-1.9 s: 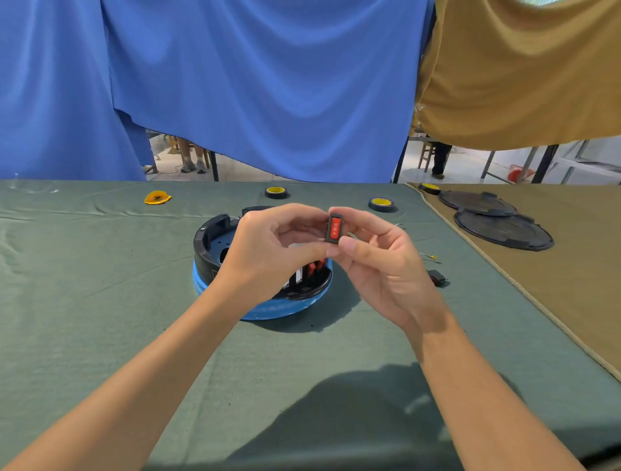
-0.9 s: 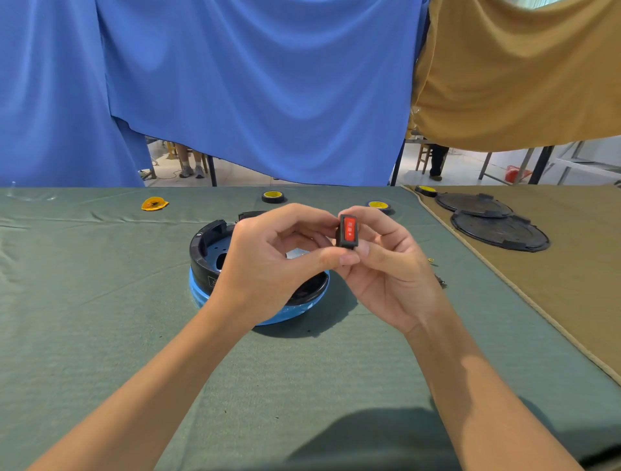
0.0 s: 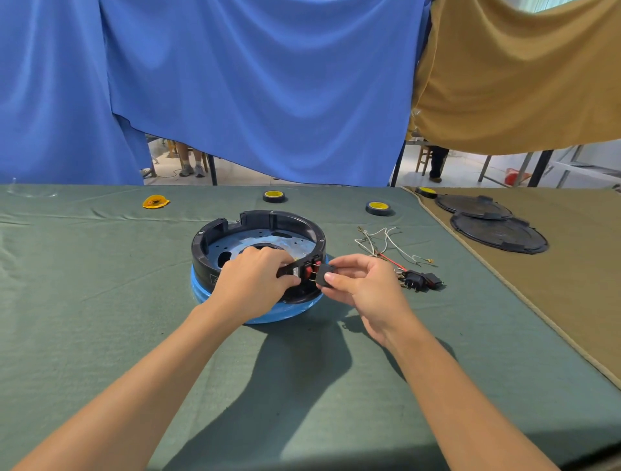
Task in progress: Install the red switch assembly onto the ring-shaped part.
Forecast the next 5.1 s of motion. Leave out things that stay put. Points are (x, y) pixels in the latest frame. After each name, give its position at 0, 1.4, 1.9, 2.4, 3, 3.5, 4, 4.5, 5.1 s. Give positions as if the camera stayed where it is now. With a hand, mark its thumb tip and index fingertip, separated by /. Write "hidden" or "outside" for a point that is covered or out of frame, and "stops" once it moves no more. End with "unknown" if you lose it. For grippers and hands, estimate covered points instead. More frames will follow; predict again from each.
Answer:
red rocker switch: (324, 275) (292, 280) (291, 280) (293, 277) (293, 275) (289, 278) stops
left hand: (299, 267)/(292, 269) (289, 288)/(282, 284) (296, 286)/(283, 283) (308, 280)/(284, 280) (308, 279)/(275, 283) (304, 279)/(275, 283) (299, 277)/(279, 278) (297, 276)/(280, 272) (297, 275)/(276, 275)
right hand: (326, 279)/(328, 267) (296, 282)/(300, 277) (302, 283)/(295, 266) (302, 274)/(296, 261) (294, 273)/(306, 280) (295, 268)/(301, 282) (292, 270)/(296, 284) (301, 268)/(290, 258) (296, 266)/(291, 259)

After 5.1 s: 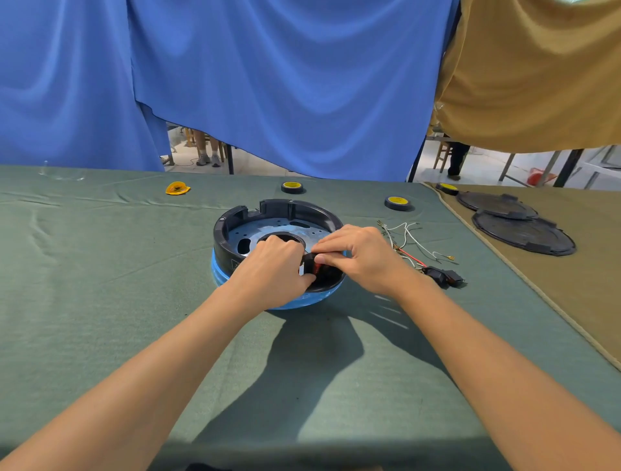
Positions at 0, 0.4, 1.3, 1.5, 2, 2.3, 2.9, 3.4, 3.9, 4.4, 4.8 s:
black and blue ring-shaped housing: (278, 254) (283, 252) (285, 251) (284, 251) (282, 251) (283, 253) (281, 257) (293, 260) (291, 262) stops
red rocker switch: (316, 265) (310, 265) (318, 261) (318, 262) (318, 263) (317, 265) (355, 259) stops
red rocker switch: (453, 278) (453, 278) (453, 278) (453, 278) (453, 278) (453, 278) (453, 278) (451, 274) (418, 257) (341, 285) (345, 274)
left hand: (317, 265)/(296, 264) (310, 263)/(296, 262) (306, 255)/(294, 259) (308, 266)/(294, 252) (308, 264)/(291, 258) (308, 262)/(290, 265) (326, 250)/(298, 263) (350, 248)/(323, 266) (345, 258)/(317, 267) (324, 270)/(307, 271) (327, 267)/(318, 266)
right hand: (317, 256)/(311, 249) (313, 253)/(310, 248) (312, 268)/(314, 248) (309, 271)/(313, 243) (315, 268)/(313, 244) (306, 274)/(309, 248) (366, 253)/(363, 241) (445, 277)/(447, 261) (383, 240)/(385, 256) (340, 292)/(336, 267) (343, 279)/(348, 263)

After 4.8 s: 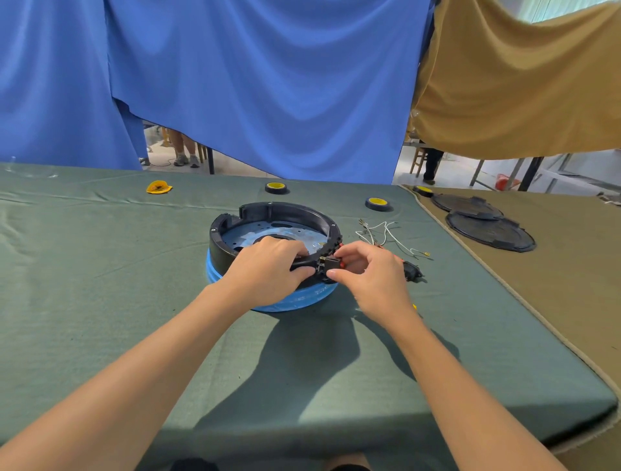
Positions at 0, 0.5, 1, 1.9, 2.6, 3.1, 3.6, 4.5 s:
red rocker switch: (331, 266) (327, 265) (327, 265) (322, 264) (317, 266) (321, 264) (313, 267) (309, 268)
left hand: (313, 261)/(304, 261) (311, 260)/(304, 264) (311, 263)/(303, 266) (308, 261)/(301, 262) (305, 263)/(300, 264) (323, 269)/(297, 259) (314, 268)/(288, 269) (307, 261)/(288, 264)
right hand: (328, 272)/(333, 257) (320, 275)/(322, 260) (323, 271)/(325, 254) (321, 268)/(321, 255) (316, 272)/(318, 262) (321, 255)/(310, 246) (311, 254)/(305, 251) (305, 256)/(304, 253)

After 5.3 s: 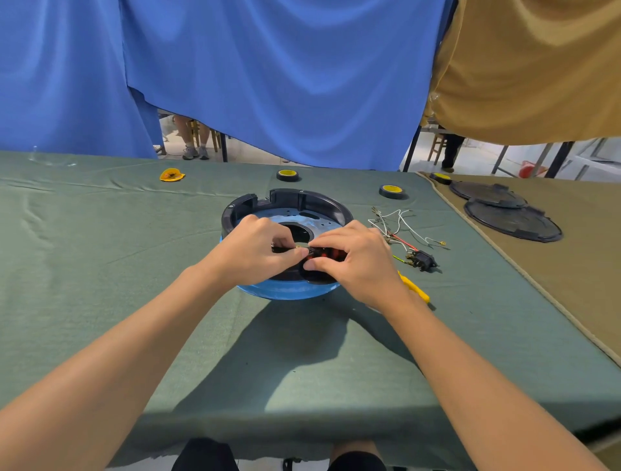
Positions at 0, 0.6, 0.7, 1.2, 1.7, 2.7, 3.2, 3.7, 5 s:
black and blue ring-shaped housing: (286, 245) (286, 244) (286, 245) (287, 244) (291, 242) (281, 252) (276, 253) (278, 253) (273, 272)
red rocker switch: (315, 253) (314, 256) (311, 258) (312, 256) (184, 249) stops
black power socket with leads: (423, 261) (423, 261) (423, 261) (423, 261) (423, 256) (393, 260) (399, 256) (393, 245) (327, 219)
left hand: (307, 244)/(297, 252) (312, 253)/(293, 256) (313, 263)/(291, 256) (313, 264)/(289, 251) (341, 251)/(329, 243) (305, 267)/(313, 255) (303, 267)/(313, 249) (299, 270)/(310, 255) (250, 245)/(235, 198)
right hand: (303, 258)/(306, 243) (312, 252)/(306, 240) (316, 253)/(308, 238) (312, 251)/(311, 239) (415, 251)/(429, 257) (387, 250)/(391, 259) (399, 249)/(394, 257) (394, 234)/(378, 238) (327, 205)/(331, 211)

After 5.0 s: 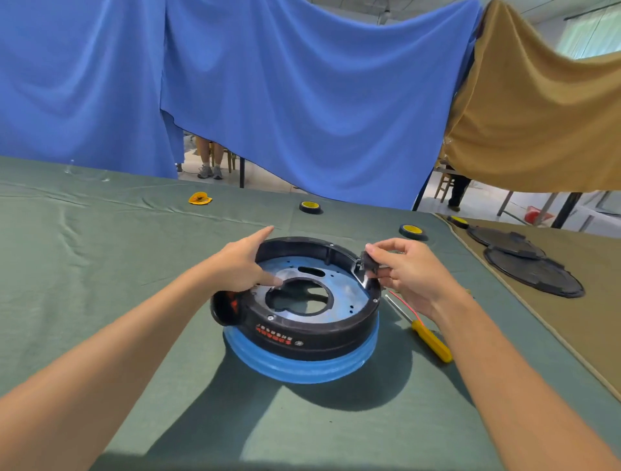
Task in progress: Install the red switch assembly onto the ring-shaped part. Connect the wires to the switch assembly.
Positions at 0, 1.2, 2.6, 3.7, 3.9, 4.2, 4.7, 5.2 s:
black and blue ring-shaped housing: (302, 308) (293, 301) (295, 300) (294, 300) (293, 300) (293, 300) (292, 300) (288, 297)
black power socket with leads: (369, 263) (365, 272) (363, 273) (361, 274) (360, 277) (361, 277) (362, 277) hidden
left hand: (284, 279)/(270, 230) (368, 280)/(363, 257) (360, 274)/(354, 263) (352, 271)/(354, 254) (351, 272)/(353, 254) (351, 273)/(353, 255) (354, 274)/(352, 265) (392, 277)/(373, 258)
right hand: (364, 247)/(367, 253) (362, 263)/(364, 267) (363, 265)/(364, 265) (361, 267)/(366, 280) (356, 273)/(365, 284) (357, 269)/(363, 282) (365, 270)/(363, 283) (441, 275)/(445, 267)

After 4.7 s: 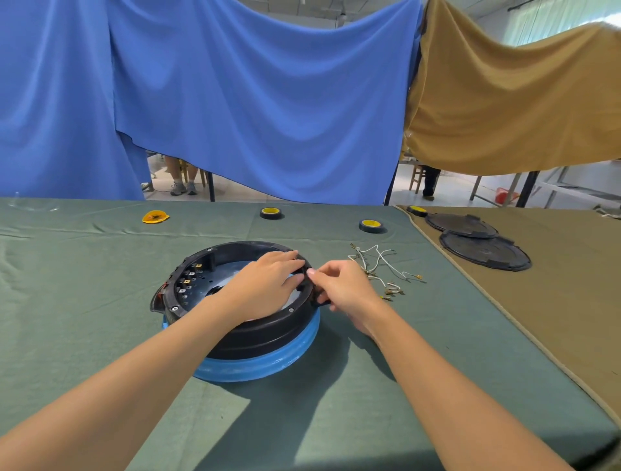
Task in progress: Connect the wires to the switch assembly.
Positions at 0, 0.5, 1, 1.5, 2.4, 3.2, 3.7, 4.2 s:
white wire with brass terminals: (365, 256) (365, 256) (365, 251) (344, 227) (277, 217) (248, 219) (261, 218) (250, 217)
left hand: (300, 275)/(301, 266) (341, 273)/(326, 257) (339, 273)/(328, 258) (331, 232)/(320, 221) (246, 218)/(260, 227) (219, 225)/(233, 232) (215, 225)/(231, 232) (224, 227)/(235, 232)
right hand: (309, 270)/(310, 282) (392, 265)/(397, 257) (374, 259)/(376, 248) (359, 255)/(363, 239) (319, 252)/(319, 240) (309, 247)/(303, 240) (327, 244)/(327, 233) (290, 220)/(285, 196)

